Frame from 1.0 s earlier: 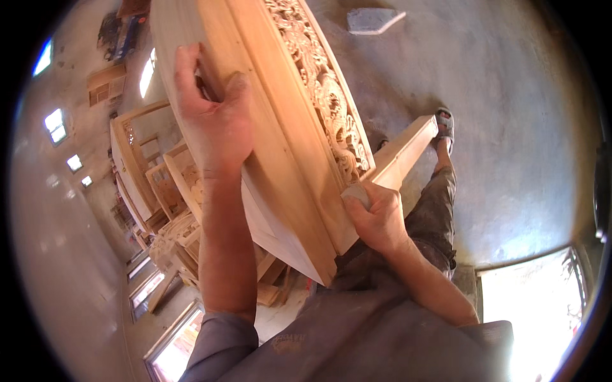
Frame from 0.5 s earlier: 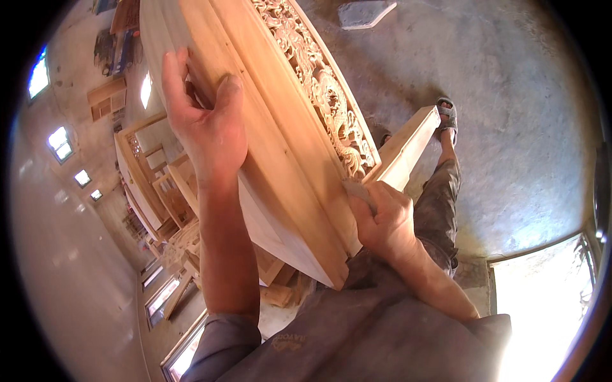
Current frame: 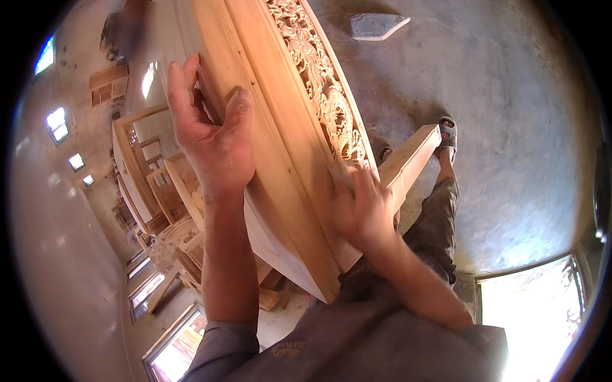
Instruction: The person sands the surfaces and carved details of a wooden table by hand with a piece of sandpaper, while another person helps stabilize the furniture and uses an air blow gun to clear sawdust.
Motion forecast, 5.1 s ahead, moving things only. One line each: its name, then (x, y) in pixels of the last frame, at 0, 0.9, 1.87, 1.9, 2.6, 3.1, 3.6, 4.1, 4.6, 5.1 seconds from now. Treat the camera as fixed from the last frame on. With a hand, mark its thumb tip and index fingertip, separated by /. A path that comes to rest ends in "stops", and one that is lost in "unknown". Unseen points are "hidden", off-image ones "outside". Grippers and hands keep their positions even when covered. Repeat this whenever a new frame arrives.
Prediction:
small piece of sandpaper: (342, 176) (319, 86) (348, 196) (352, 209) (327, 118) (344, 154) (354, 131) (301, 54) outside outside
left hand: (238, 90)/(178, 65) (245, 90)/(182, 60) (239, 92)/(171, 67) (239, 93)/(171, 68) (245, 100)/(175, 79) (255, 114)/(175, 81) (261, 106)/(178, 65) (254, 77)/(204, 51) (258, 86)/(203, 44) (274, 82)/(210, 35)
right hand: (342, 177)/(345, 174) (327, 119)/(324, 101) (343, 181)/(344, 177) (346, 186)/(347, 182) (322, 121)/(328, 118) (333, 136)/(333, 121) (339, 118)/(342, 95) (292, 45)/(297, 26) outside outside

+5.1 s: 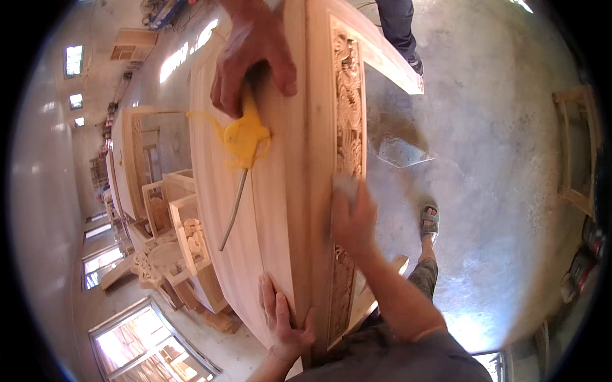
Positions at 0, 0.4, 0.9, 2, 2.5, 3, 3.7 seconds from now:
small piece of sandpaper: (345, 186) (356, 140) (350, 48) (359, 144) (358, 197) (360, 249) (353, 229)
left hand: (309, 309)/(281, 288) (315, 311)/(288, 290) (319, 311)/(289, 291) (323, 314)/(291, 293) (322, 314)/(295, 294) (324, 311)/(300, 293) (317, 296)/(292, 276)
right hand: (340, 202)/(344, 190) (351, 155)/(355, 148) (346, 66)/(352, 69) (352, 127)/(357, 113) (356, 183)/(358, 168) (353, 237)/(358, 222) (350, 241)/(353, 231)

